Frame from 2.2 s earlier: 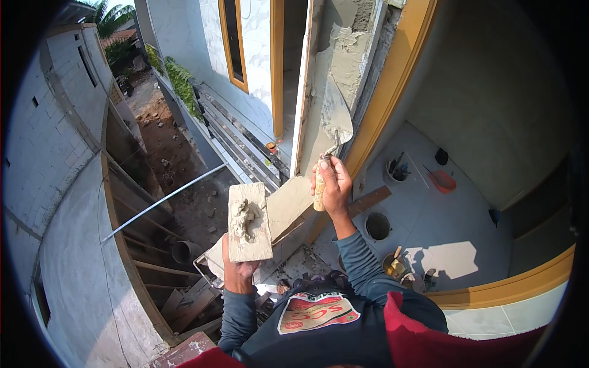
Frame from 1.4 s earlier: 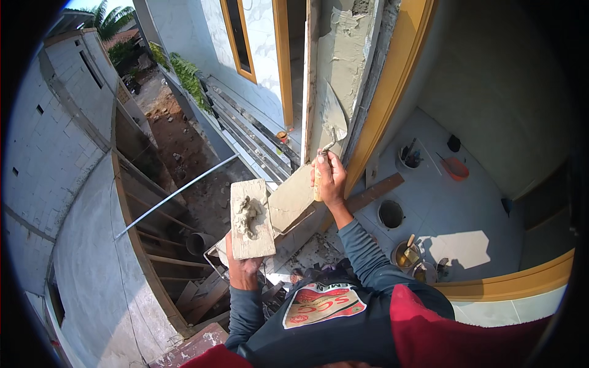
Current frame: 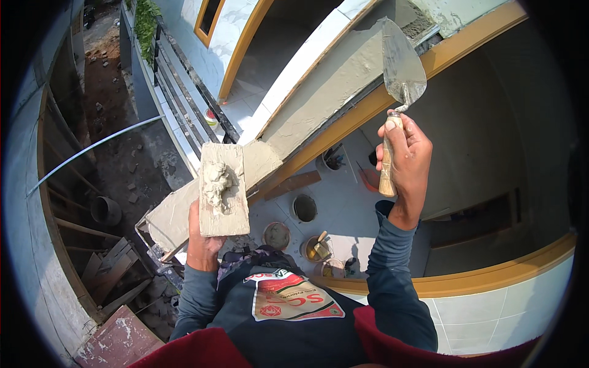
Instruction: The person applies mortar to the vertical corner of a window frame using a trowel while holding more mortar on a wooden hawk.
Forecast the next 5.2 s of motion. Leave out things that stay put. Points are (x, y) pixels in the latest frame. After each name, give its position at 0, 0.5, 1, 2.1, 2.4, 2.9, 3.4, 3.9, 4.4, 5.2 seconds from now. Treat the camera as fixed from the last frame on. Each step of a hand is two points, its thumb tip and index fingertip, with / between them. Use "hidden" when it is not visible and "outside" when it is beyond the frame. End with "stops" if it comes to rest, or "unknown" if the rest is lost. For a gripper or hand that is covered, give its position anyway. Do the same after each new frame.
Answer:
steel trowel with wooden handle: (403, 87) (312, 149) (330, 142) (319, 185) (313, 183) (350, 113) (386, 94) (374, 71) (357, 73) (352, 66)
rectangular wooden hawk: (224, 190) (216, 195) (221, 194) (224, 144) (246, 149) (255, 163) (229, 165) (238, 159) (232, 156) (223, 160)
left hand: (202, 199)/(217, 183) (190, 202)/(208, 185) (203, 206)/(215, 190) (207, 141)/(225, 131) (220, 149)/(240, 141) (235, 181)/(244, 155) (205, 166)/(229, 154) (217, 166)/(233, 156) (213, 160)/(232, 147) (202, 164)/(220, 152)
right hand: (391, 122)/(385, 116) (315, 173)/(307, 171) (320, 173)/(319, 169) (336, 223)/(319, 220) (335, 209)/(339, 199) (337, 158)/(347, 147) (365, 126)/(355, 115) (352, 95)/(339, 91) (331, 109)/(322, 93) (326, 86)/(314, 81)

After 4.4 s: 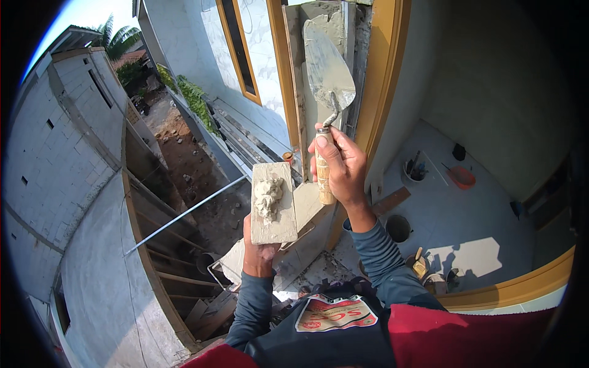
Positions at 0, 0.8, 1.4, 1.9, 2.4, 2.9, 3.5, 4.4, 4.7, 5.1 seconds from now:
steel trowel with wooden handle: (332, 92) (332, 86) (327, 88) (344, 91) (330, 197) (326, 174) (340, 82) (363, 104) (325, 95) (323, 90)
rectangular wooden hawk: (273, 203) (267, 208) (263, 210) (265, 208) (269, 190) (281, 198) (267, 200) (243, 226) (246, 224) (237, 228)
left hand: (258, 210)/(271, 196) (251, 214)/(262, 202) (251, 216)/(260, 203) (250, 212)/(262, 200) (254, 191)/(263, 177) (261, 191)/(268, 165) (250, 209)/(263, 191) (239, 237)/(243, 225) (248, 238)/(242, 223) (243, 244)/(228, 232)
right hand: (321, 139)/(316, 126) (316, 118)/(310, 117) (308, 123)/(305, 119) (328, 130)/(324, 121) (351, 233)/(352, 218) (345, 195)/(350, 185) (327, 120)/(322, 115) (330, 144)/(341, 129) (307, 131)/(306, 124) (299, 130)/(306, 114)

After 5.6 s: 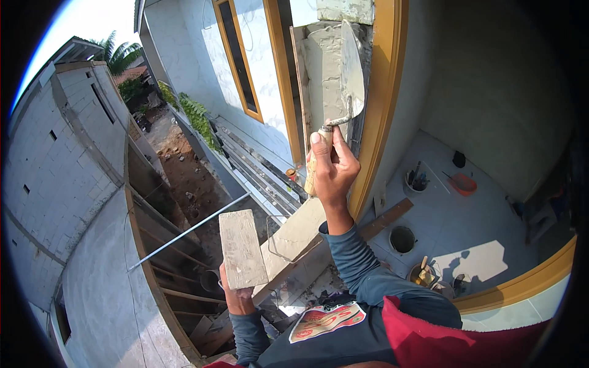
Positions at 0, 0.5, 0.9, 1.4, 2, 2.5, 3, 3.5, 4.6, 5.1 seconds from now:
steel trowel with wooden handle: (352, 99) (350, 93) (320, 99) (330, 109) (325, 78) (354, 113) (380, 129) (315, 243) (358, 193) (354, 200)
rectangular wooden hawk: (243, 249) (245, 247) (251, 242) (250, 244) (258, 239) (258, 242) (264, 250) (295, 260) (310, 231) (295, 250)
left hand: (247, 261)/(238, 249) (246, 260)/(239, 248) (255, 255)/(247, 242) (244, 256)/(248, 247) (266, 254)/(252, 239) (258, 251)/(261, 241) (260, 262)/(263, 250) (281, 249)/(297, 239) (297, 234)/(309, 223) (282, 257)/(292, 245)
right hand: (316, 134)/(322, 122) (314, 126)/(314, 117) (299, 132)/(298, 128) (308, 146)/(309, 137) (302, 111)/(301, 109) (332, 155)/(332, 140) (360, 175)/(360, 156) (356, 247)/(341, 263) (364, 224)/(367, 212) (361, 234)/(364, 229)

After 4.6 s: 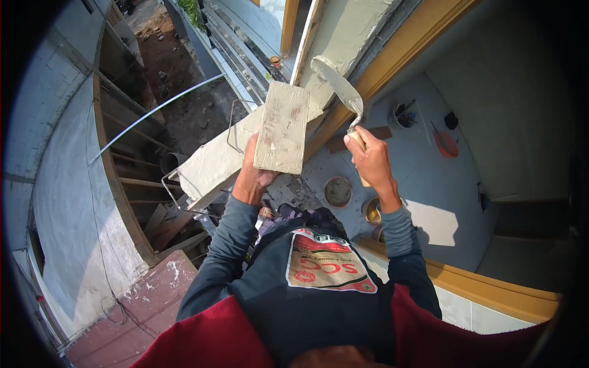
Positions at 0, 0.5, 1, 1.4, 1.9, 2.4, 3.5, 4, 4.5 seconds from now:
steel trowel with wooden handle: (351, 103) (346, 108) (389, 61) (345, 111) (363, 83) (395, 62) (308, 114) (332, 161) (289, 116)
rectangular wooden hawk: (282, 128) (259, 147) (260, 147) (245, 148) (252, 149) (247, 150) (251, 143) (248, 106) (247, 114)
left hand: (266, 129)/(283, 119) (242, 152)/(256, 141) (241, 151)/(253, 134) (227, 151)/(242, 139) (235, 153)/(247, 140) (232, 156)/(247, 144) (255, 137)/(265, 132) (240, 105)/(256, 101) (241, 107)/(256, 101)
right hand: (347, 139)/(353, 127) (343, 150)/(346, 145) (373, 105)/(379, 102) (338, 151)/(339, 142) (355, 124)/(357, 124) (383, 113)/(381, 99) (341, 154)/(318, 162) (359, 189)/(341, 199) (293, 159)/(303, 144)

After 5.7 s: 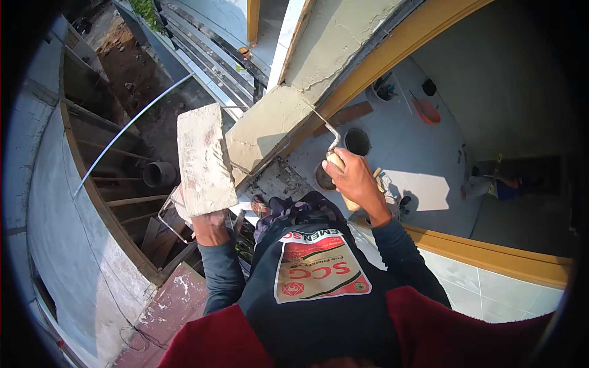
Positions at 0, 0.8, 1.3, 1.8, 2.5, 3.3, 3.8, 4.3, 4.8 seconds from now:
steel trowel with wooden handle: (331, 131) (354, 95) (331, 100) (334, 115) (335, 102) (344, 94) (363, 71) outside outside
rectangular wooden hawk: (205, 160) (219, 154) (220, 155) (220, 157) (216, 156) (219, 154) (216, 153) stops
left hand: (192, 176)/(198, 159) (205, 167)/(215, 151) (226, 174)/(220, 157) (218, 173)/(218, 158) (229, 173)/(218, 155) (219, 169)/(221, 152) (216, 161)/(220, 142) (207, 156)/(220, 139) (209, 154)/(220, 132)
right hand: (327, 163)/(332, 156) (348, 146)/(351, 131) (327, 138)/(331, 137) (334, 151)/(340, 141) (331, 145)/(336, 144) (342, 137)/(345, 132) (353, 121)/(358, 111) (367, 12)/outside outside

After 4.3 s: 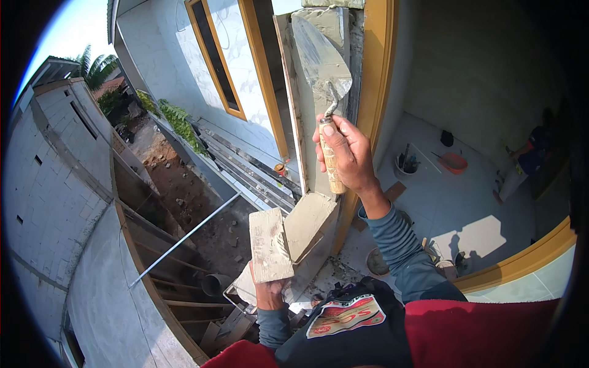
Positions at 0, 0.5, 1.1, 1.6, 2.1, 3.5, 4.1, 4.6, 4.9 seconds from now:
steel trowel with wooden handle: (330, 83) (332, 76) (326, 72) (323, 65) (341, 76) (316, 116) (326, 126) (348, 121) (321, 121)
left hand: (262, 250)/(270, 238) (263, 249)/(269, 233) (263, 251)/(267, 234) (259, 254)/(265, 237) (257, 256)/(262, 241) (275, 261)/(268, 246) (273, 260)/(269, 245) (267, 262)/(266, 247) (265, 261)/(264, 247)
right hand: (327, 128)/(317, 121) (323, 119)/(314, 118) (314, 114)/(307, 124) (310, 108)/(303, 117) (316, 119)/(309, 114) (303, 154)/(303, 146) (314, 168)/(315, 157) (329, 165)/(328, 150) (309, 162)/(307, 152)

